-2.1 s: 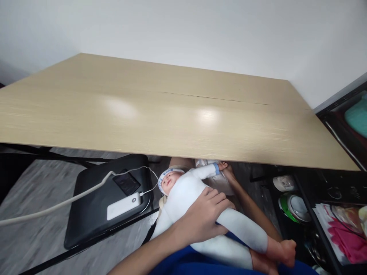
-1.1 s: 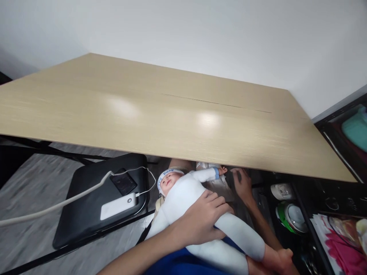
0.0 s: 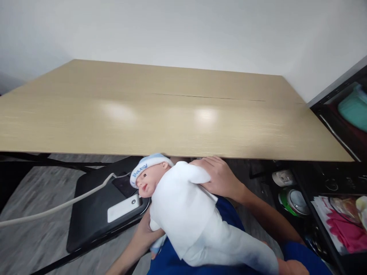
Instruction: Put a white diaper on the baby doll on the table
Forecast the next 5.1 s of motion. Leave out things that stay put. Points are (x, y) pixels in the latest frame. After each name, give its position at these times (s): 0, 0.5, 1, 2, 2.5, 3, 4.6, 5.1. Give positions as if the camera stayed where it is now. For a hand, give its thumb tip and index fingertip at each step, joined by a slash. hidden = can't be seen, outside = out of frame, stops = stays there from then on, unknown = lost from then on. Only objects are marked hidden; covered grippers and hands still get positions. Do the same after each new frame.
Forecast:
baby doll in white outfit: (192, 218) (205, 158) (204, 127) (200, 96) (200, 93) (200, 92) (198, 87) (198, 87)
white diaper: hidden hidden hidden hidden hidden hidden (210, 178) (212, 197)
left hand: (171, 220)/(166, 197) (177, 154)/(176, 140) (181, 117)/(170, 113) (184, 91)/(175, 87) (177, 93)/(171, 85) (173, 94)/(168, 88) (210, 175)/(203, 178) (210, 217)/(205, 215)
right hand: (197, 177)/(190, 167) (234, 135)/(232, 130) (229, 117)/(228, 114) (218, 92)/(219, 90) (220, 98)/(225, 93) (224, 98)/(226, 95) (215, 173)/(218, 175) (232, 202)/(233, 190)

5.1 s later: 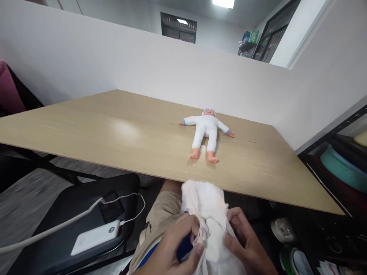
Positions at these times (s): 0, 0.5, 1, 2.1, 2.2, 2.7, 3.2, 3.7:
white diaper: (208, 225) (200, 185) (199, 193) (202, 198) (201, 200) (202, 200) (200, 201) (197, 191)
left hand: (204, 245)/(198, 245) (195, 197)/(191, 187) (195, 199)/(190, 193) (195, 200)/(190, 195) (195, 200)/(191, 195) (198, 201)/(194, 198) (197, 204)/(193, 200) (183, 191)/(183, 181)
right hand: (226, 234)/(228, 224) (210, 200)/(214, 186) (215, 184)/(218, 173) (188, 173)/(187, 169) (187, 173)/(185, 170) (182, 176)/(175, 165) (193, 177)/(192, 164) (190, 179)/(192, 165)

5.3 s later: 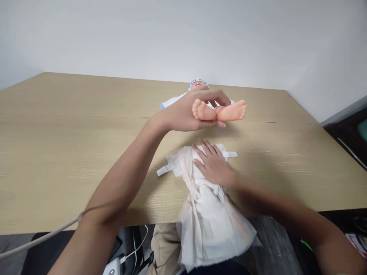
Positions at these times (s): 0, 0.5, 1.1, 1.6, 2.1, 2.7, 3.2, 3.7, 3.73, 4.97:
baby doll in white outfit: (202, 107) (207, 104) (195, 99) (198, 104) (200, 111) (199, 112) (196, 109) stops
white diaper: (206, 200) (204, 174) (202, 146) (202, 146) (202, 146) (202, 146) (202, 146) (200, 130) (201, 128) (200, 125)
left hand: (226, 129)/(228, 113) (218, 118)/(224, 102) (218, 118)/(222, 103) (223, 137)/(223, 126) (201, 149)/(202, 138) (175, 155)/(191, 151) (191, 163)/(195, 148) (187, 122)/(190, 124) (187, 119)/(190, 120) (193, 104)/(184, 115)

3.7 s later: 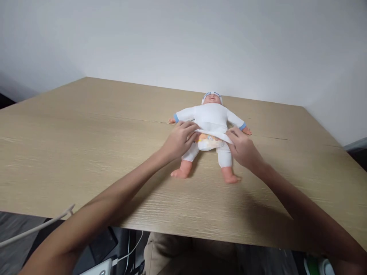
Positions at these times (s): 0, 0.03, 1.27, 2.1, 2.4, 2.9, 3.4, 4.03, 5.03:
left hand: (197, 131)/(200, 133) (198, 128)/(201, 129) (205, 114)/(195, 123) unknown
right hand: (228, 139)/(221, 138) (228, 136)/(221, 134) (221, 118)/(218, 123) (211, 125)/(207, 121) (218, 127)/(216, 120) (232, 139)/(233, 138) (229, 138)/(236, 142) (228, 133)/(234, 139) (218, 124)/(222, 132)

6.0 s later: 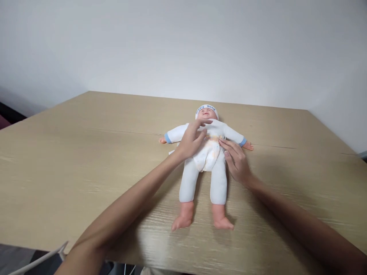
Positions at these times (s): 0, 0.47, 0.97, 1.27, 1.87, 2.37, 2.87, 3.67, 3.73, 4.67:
left hand: (205, 132)/(211, 126) (180, 150)/(176, 148) (181, 149)/(177, 148) (179, 142)/(176, 141) (193, 135)/(190, 133) (192, 129)/(196, 131) (193, 136)/(193, 133) (197, 188)/(193, 192) (196, 182)/(191, 186) (199, 166)/(195, 171)
right hand: (227, 152)/(218, 142) (204, 141)/(200, 127) (192, 133)/(187, 132) (190, 148)/(191, 154) (197, 129)/(199, 131) (194, 136)/(200, 142) (198, 137)/(204, 142) (212, 198)/(206, 203) (213, 194)/(210, 196) (212, 178)/(209, 170)

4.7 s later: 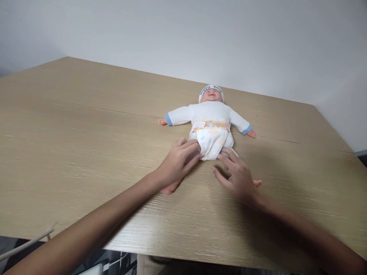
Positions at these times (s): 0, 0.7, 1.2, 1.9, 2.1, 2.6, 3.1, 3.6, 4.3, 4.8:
left hand: (202, 155)/(198, 160) (200, 154)/(190, 144) (201, 156)/(196, 147) (205, 156)/(198, 149) (201, 149)/(189, 142) (198, 152)/(190, 145) (206, 152)/(205, 149) (201, 140)/(199, 143) (196, 139)/(192, 144) (201, 120)/(197, 116)
right hand: (215, 167)/(213, 159) (221, 158)/(229, 154) (219, 158)/(224, 157) (214, 161)/(220, 164) (216, 159)/(222, 160) (217, 161)/(222, 161) (217, 160)/(227, 163) (217, 149)/(224, 159) (219, 152)/(224, 156) (228, 127)/(229, 121)

